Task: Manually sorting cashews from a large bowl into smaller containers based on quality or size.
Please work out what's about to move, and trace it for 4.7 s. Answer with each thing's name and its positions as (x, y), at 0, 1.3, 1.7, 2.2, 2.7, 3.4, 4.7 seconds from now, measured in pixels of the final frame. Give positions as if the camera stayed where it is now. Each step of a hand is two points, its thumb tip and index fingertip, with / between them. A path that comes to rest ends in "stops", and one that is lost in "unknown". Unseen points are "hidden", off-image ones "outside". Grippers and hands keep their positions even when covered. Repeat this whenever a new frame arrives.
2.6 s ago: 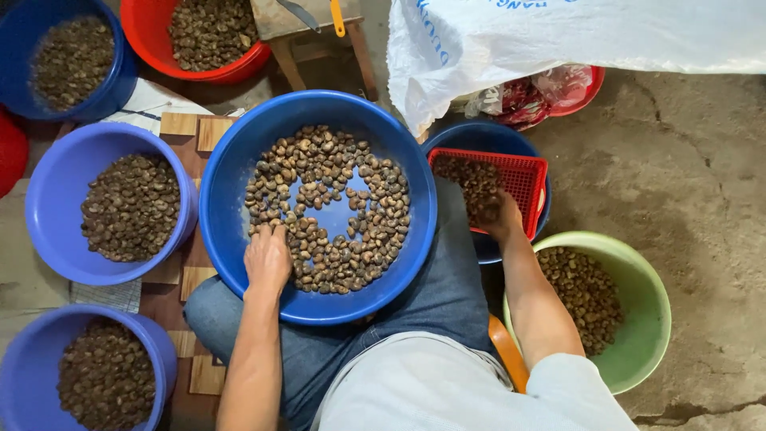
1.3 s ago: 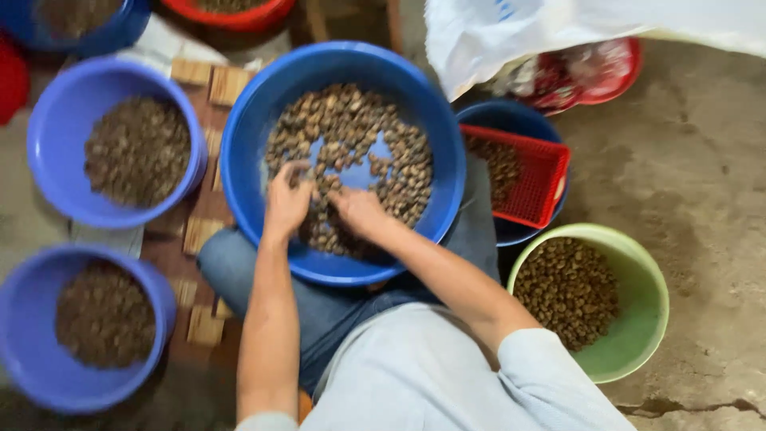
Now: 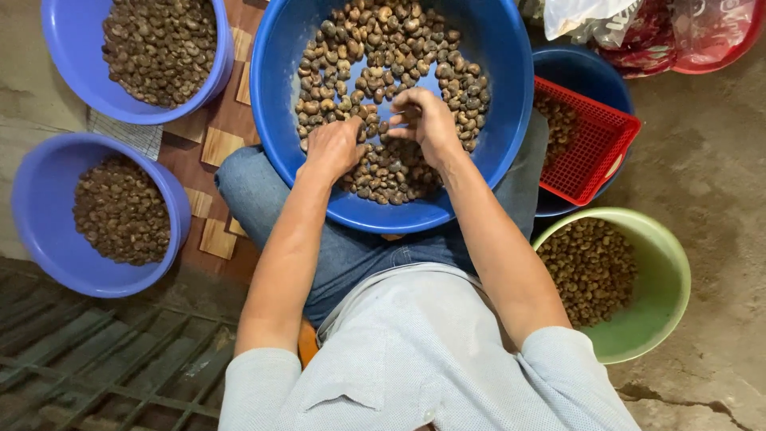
handful of cashews: (409, 117) (405, 123) (406, 124) (408, 126) (410, 128) hidden (380, 130)
left hand: (359, 148)/(353, 133) (355, 94)/(361, 100) (361, 133)/(354, 123) (361, 139)/(361, 135) (357, 98)/(358, 97) (366, 129)/(367, 113) (372, 104)/(367, 103)
right hand: (403, 94)/(395, 101) (393, 91)/(397, 108) (397, 151)/(387, 133) (394, 149)/(394, 138) (401, 98)/(402, 106) (391, 140)/(400, 120) (377, 110)/(374, 119)

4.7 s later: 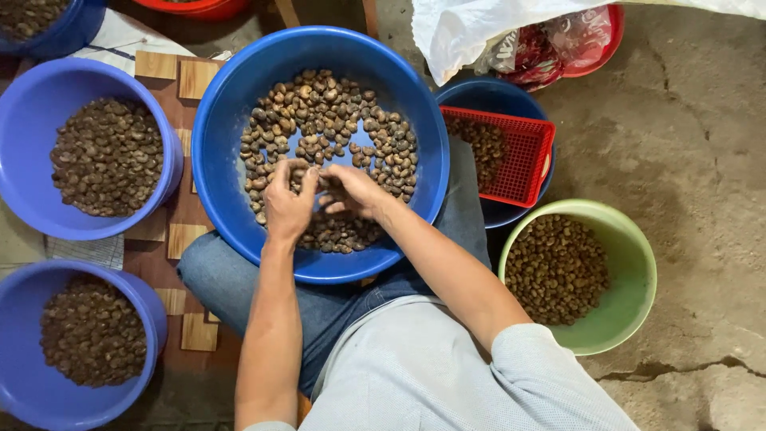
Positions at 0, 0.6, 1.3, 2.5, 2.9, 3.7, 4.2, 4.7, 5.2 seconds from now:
handful of cashews: (326, 187) (328, 186) (505, 153) hidden hidden hidden hidden hidden hidden
left hand: (310, 167)/(306, 167) (318, 171)/(314, 162) (277, 182)/(265, 164) (287, 186)/(290, 176) (306, 192)/(308, 184) (306, 185)/(301, 180) (291, 162)/(294, 168) (317, 200)/(308, 196) (321, 203)/(308, 193)
right hand: (319, 171)/(319, 179) (322, 157)/(316, 167) (517, 131)/(511, 137) (335, 221)/(312, 194) (355, 200)/(347, 171) (336, 188)/(329, 187) (327, 196)/(329, 184) (325, 175)/(326, 176) (327, 179)/(329, 185)

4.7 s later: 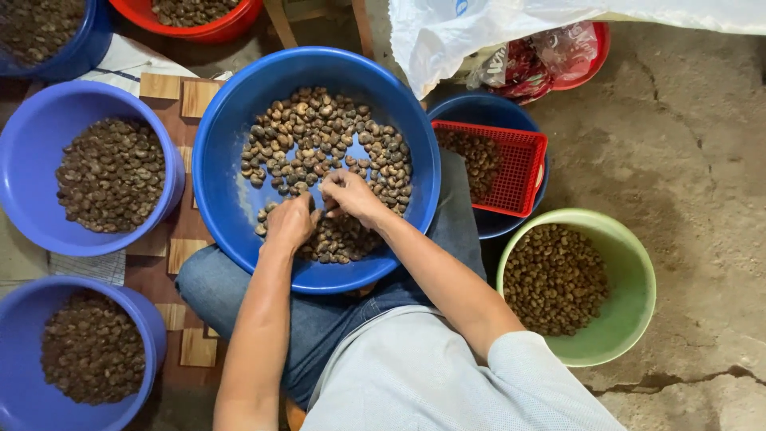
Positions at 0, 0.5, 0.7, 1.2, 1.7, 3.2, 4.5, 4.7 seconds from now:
left hand: (315, 212)/(306, 208) (319, 215)/(307, 205) (320, 207)/(306, 203) (274, 174)/(281, 171) (305, 205)/(303, 193) (292, 200)/(275, 190) (256, 176)/(257, 175) (251, 176)/(256, 169)
right hand: (322, 187)/(324, 188) (324, 191)/(326, 197) (326, 193)/(331, 198) (332, 203)/(336, 196) (337, 199)/(337, 197) (337, 195)/(341, 194) (316, 185)/(326, 207) (320, 193)/(320, 190)

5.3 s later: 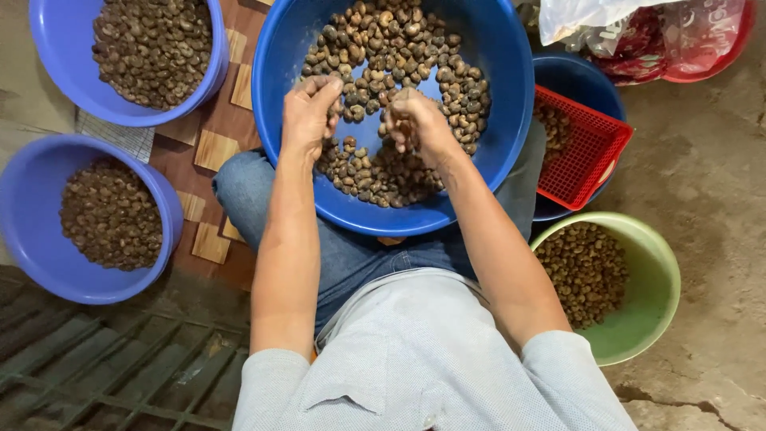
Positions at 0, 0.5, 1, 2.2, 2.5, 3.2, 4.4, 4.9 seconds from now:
handful of cashews: (403, 127) (414, 124) hidden (411, 124) (412, 127) hidden (363, 139) (365, 138)
left hand: (339, 85)/(338, 85) (338, 118)/(332, 102) (337, 88)/(335, 82) (357, 119)/(357, 112) (371, 126)/(371, 116) (376, 112)/(364, 108) (363, 113)/(361, 107) (360, 109)/(367, 107)
right hand: (397, 103)/(397, 107) (412, 88)/(403, 106) (375, 120)/(374, 115) (410, 91)/(393, 99) (415, 90)/(404, 106) (387, 118)/(389, 108) (367, 94)/(347, 109) (365, 101)/(354, 117)

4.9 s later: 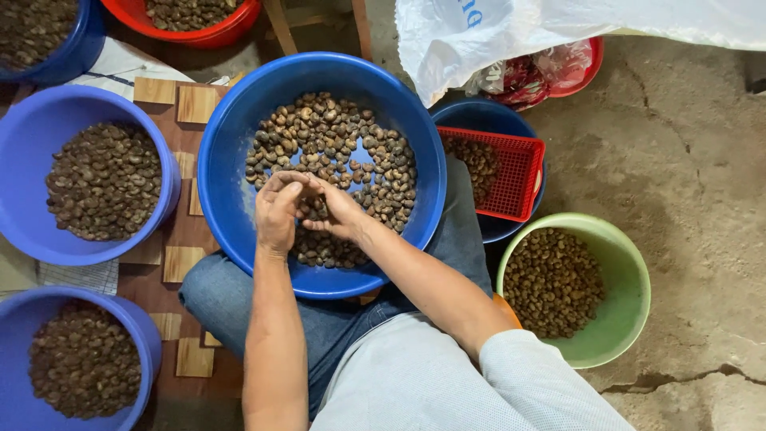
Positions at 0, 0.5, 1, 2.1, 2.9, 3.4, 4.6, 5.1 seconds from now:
handful of cashews: (311, 205) (430, 172) (499, 187) hidden hidden hidden hidden hidden
left hand: (298, 182)/(304, 179) (312, 197)/(310, 196) (313, 208)/(317, 202) (319, 199)/(313, 190) (328, 200)/(318, 200) (301, 183)/(301, 178) (320, 205)/(312, 203) (324, 192)/(314, 189)
right hand: (304, 175)/(299, 190) (419, 142)/(410, 151) (505, 167)/(500, 174) (354, 193)/(346, 173) (350, 203)/(354, 187) (351, 184)/(348, 177) (343, 209)/(346, 191) (321, 186)/(313, 202)

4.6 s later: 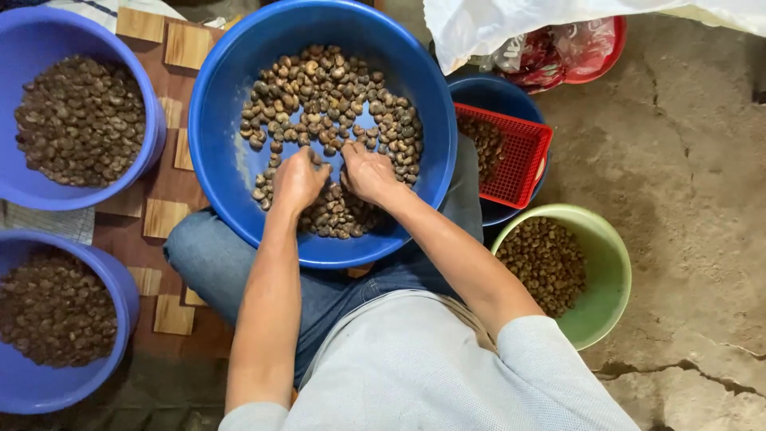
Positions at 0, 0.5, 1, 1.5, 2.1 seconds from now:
handful of cashews: hidden (324, 168) (367, 151) (506, 156) hidden
left hand: (324, 167)/(315, 164) (333, 152)/(323, 148) (315, 144)/(316, 146) (301, 153)/(303, 153) (293, 184)/(289, 176)
right hand: (345, 174)/(350, 155) (327, 146)/(317, 162) (370, 115)/(359, 132) (524, 136)/(512, 143) (495, 143)/(504, 142)

